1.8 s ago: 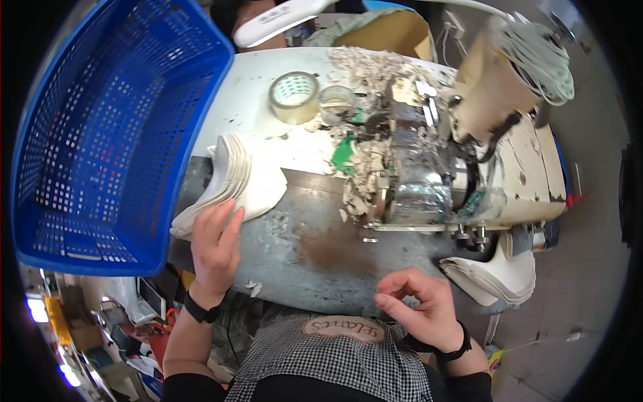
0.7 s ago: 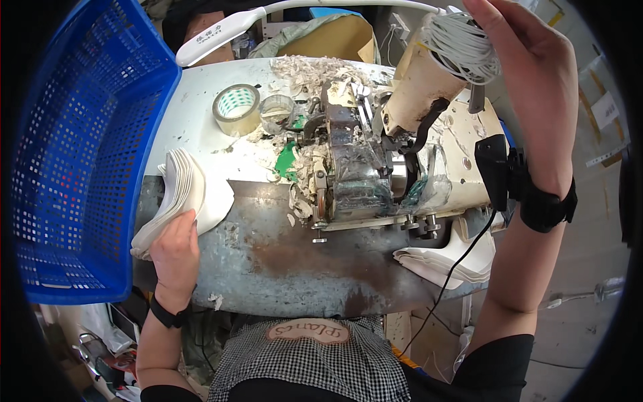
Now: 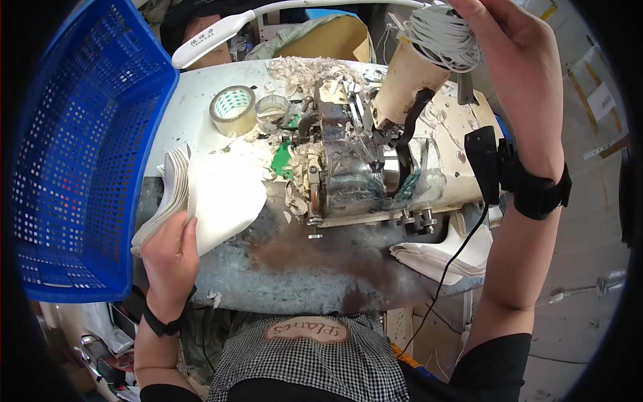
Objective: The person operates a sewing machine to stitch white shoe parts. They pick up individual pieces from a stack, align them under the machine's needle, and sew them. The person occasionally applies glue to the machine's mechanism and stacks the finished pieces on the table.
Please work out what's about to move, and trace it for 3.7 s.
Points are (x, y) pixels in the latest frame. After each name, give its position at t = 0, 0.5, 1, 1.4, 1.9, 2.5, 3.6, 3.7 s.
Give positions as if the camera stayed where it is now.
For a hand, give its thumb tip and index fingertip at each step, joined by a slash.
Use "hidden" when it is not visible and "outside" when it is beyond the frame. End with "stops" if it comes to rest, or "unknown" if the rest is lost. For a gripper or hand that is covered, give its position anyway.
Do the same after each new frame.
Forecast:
white shoe upper piece: (223, 199) (238, 205) (334, 279) (341, 229) (390, 216) (336, 224) (393, 203) (396, 203)
left hand: (191, 222)/(189, 219) (196, 246)/(188, 246) (296, 206)/(291, 189) (333, 182)/(323, 190) (372, 176)/(357, 182) (340, 183)/(331, 172) (358, 160)/(351, 158) (358, 162)/(350, 159)
right hand: outside/(463, 14) (443, 74)/(468, 41) (369, 275)/(362, 238) (378, 228)/(371, 226) (420, 211)/(417, 209) (350, 259)/(331, 246) (403, 205)/(407, 185) (408, 201)/(414, 181)

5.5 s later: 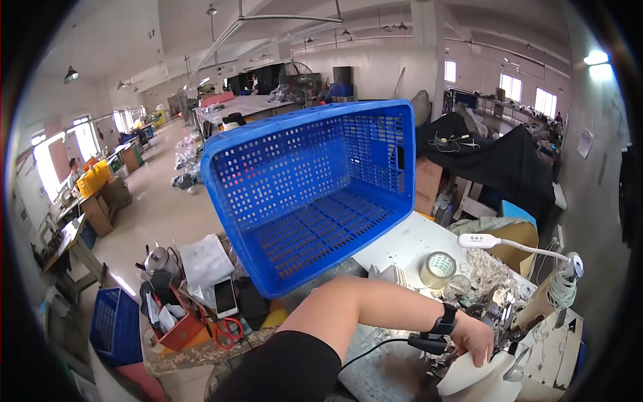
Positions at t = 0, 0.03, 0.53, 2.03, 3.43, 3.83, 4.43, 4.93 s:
white shoe upper piece: (484, 380) (485, 380) (459, 388) (459, 348) (521, 372) (466, 399) (476, 385) hidden
left hand: (477, 367)/(484, 366) (477, 367)/(483, 366) (468, 370)/(479, 370) (476, 331)/(474, 327) (474, 379)/(454, 376) (471, 359)/(454, 362) (474, 354)/(463, 358) outside
right hand: outside outside outside (454, 361)/(452, 350) outside/(529, 387) outside outside unknown

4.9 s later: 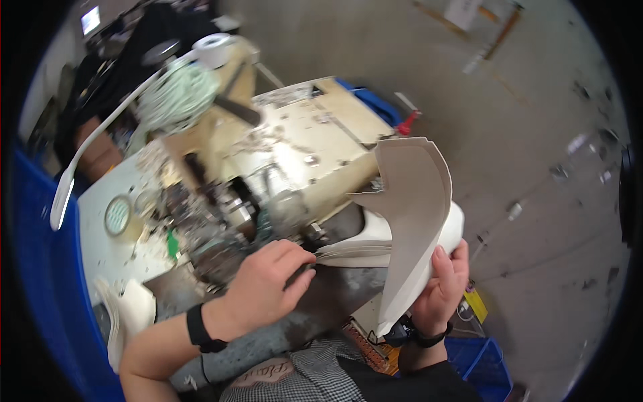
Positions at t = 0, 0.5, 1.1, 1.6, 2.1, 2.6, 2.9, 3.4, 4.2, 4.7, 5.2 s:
white shoe upper piece: (417, 221) (451, 236) (360, 259) hidden hidden hidden hidden hidden hidden hidden hidden
white shoe upper piece: hidden hidden hidden hidden (137, 310) (137, 310) (137, 310) (139, 310) (125, 322) (168, 332) (223, 317)
stack of white shoe pieces: (364, 246) (398, 230) (381, 225) stops
left hand: (309, 276)/(311, 260) (355, 259)/(351, 248) (330, 257)/(337, 235) (298, 300)/(302, 277) (126, 342)/(124, 336) (128, 340)/(127, 333) (121, 341)/(115, 330) (138, 344)/(132, 329) (96, 329)/(105, 338) (122, 348)/(115, 329) (185, 282)/(183, 290)
right hand: (440, 249)/(443, 237) (451, 261)/(453, 256) (370, 245)/(368, 244) (293, 229)/(273, 186) (239, 194)/(234, 182) (225, 192)/(215, 183) (257, 135)/(255, 121) (265, 277)/(271, 273) (206, 382)/(184, 316) (223, 336)/(199, 303) (250, 296)/(244, 282)

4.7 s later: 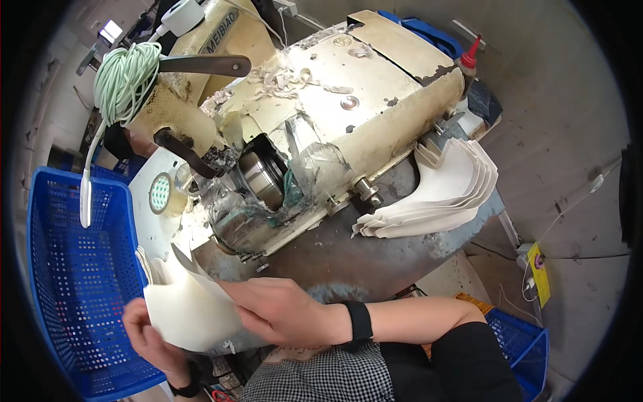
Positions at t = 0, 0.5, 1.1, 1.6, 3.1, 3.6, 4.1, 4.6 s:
white shoe upper piece: (191, 307) (249, 291) (267, 254) (319, 241) (289, 225) (312, 188) (320, 191) (299, 254)
left hand: (152, 321)/(148, 304) (210, 256)/(210, 264) (225, 214)/(221, 229) (268, 252)/(260, 233) (231, 193)/(231, 190) (240, 199)/(237, 196) (213, 223)/(295, 250) (257, 228)/(269, 245)
right hand: (240, 314)/(215, 281) (274, 271)/(271, 254) (286, 221)/(288, 217) (354, 211)/(353, 193) (301, 223)/(292, 197) (289, 175)/(282, 147) (339, 210)/(330, 195) (326, 274)/(314, 257)

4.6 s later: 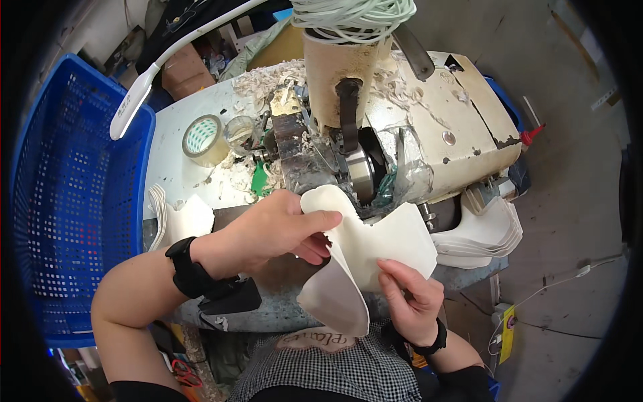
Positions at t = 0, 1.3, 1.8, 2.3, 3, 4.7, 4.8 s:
white shoe upper piece: (360, 253) (298, 235) (326, 214) (374, 186) (344, 262) (461, 254) (462, 254)
stack of white shoe pieces: (480, 236) (480, 236) (480, 236) (480, 236) (480, 236) (490, 227) (490, 226)
left hand: (341, 217)/(336, 236) (283, 194)/(279, 186) (321, 168)/(318, 161) (319, 175)/(314, 188) (296, 205)/(283, 226) (456, 249)/(470, 228) (454, 249)/(470, 227)
right hand: (383, 278)/(382, 261) (300, 365)/(293, 279) (301, 325)/(312, 236) (387, 212)/(389, 193) (366, 312)/(364, 290) (490, 241)/(496, 234) (492, 240)/(498, 234)

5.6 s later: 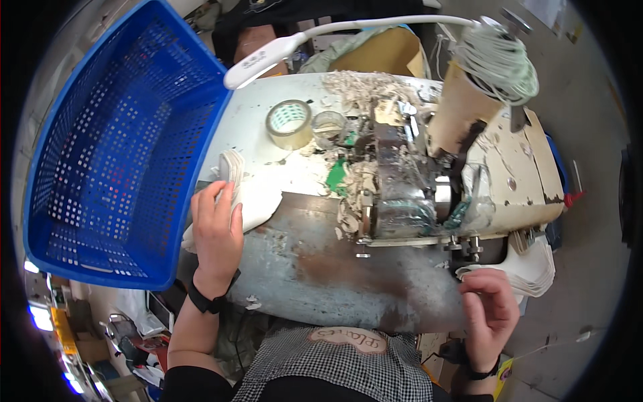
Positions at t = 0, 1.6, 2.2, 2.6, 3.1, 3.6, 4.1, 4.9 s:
white shoe upper piece: (255, 201) (376, 256) (406, 247) (461, 265) (364, 243) (372, 218) (416, 237) (482, 235)
left hand: (239, 209)/(238, 184) (373, 224)/(369, 213) (406, 193)/(391, 200) (427, 250)/(430, 229) (379, 196)/(376, 183) (398, 174)/(391, 162) (407, 179)/(402, 171) (450, 217)/(421, 256)
right hand: (466, 300)/(471, 287) (415, 264)/(416, 256) (440, 240)/(438, 235) (503, 264)/(511, 246) (377, 300)/(380, 247) (380, 272)/(387, 219) (430, 254)/(428, 233) (524, 243)/(526, 240)

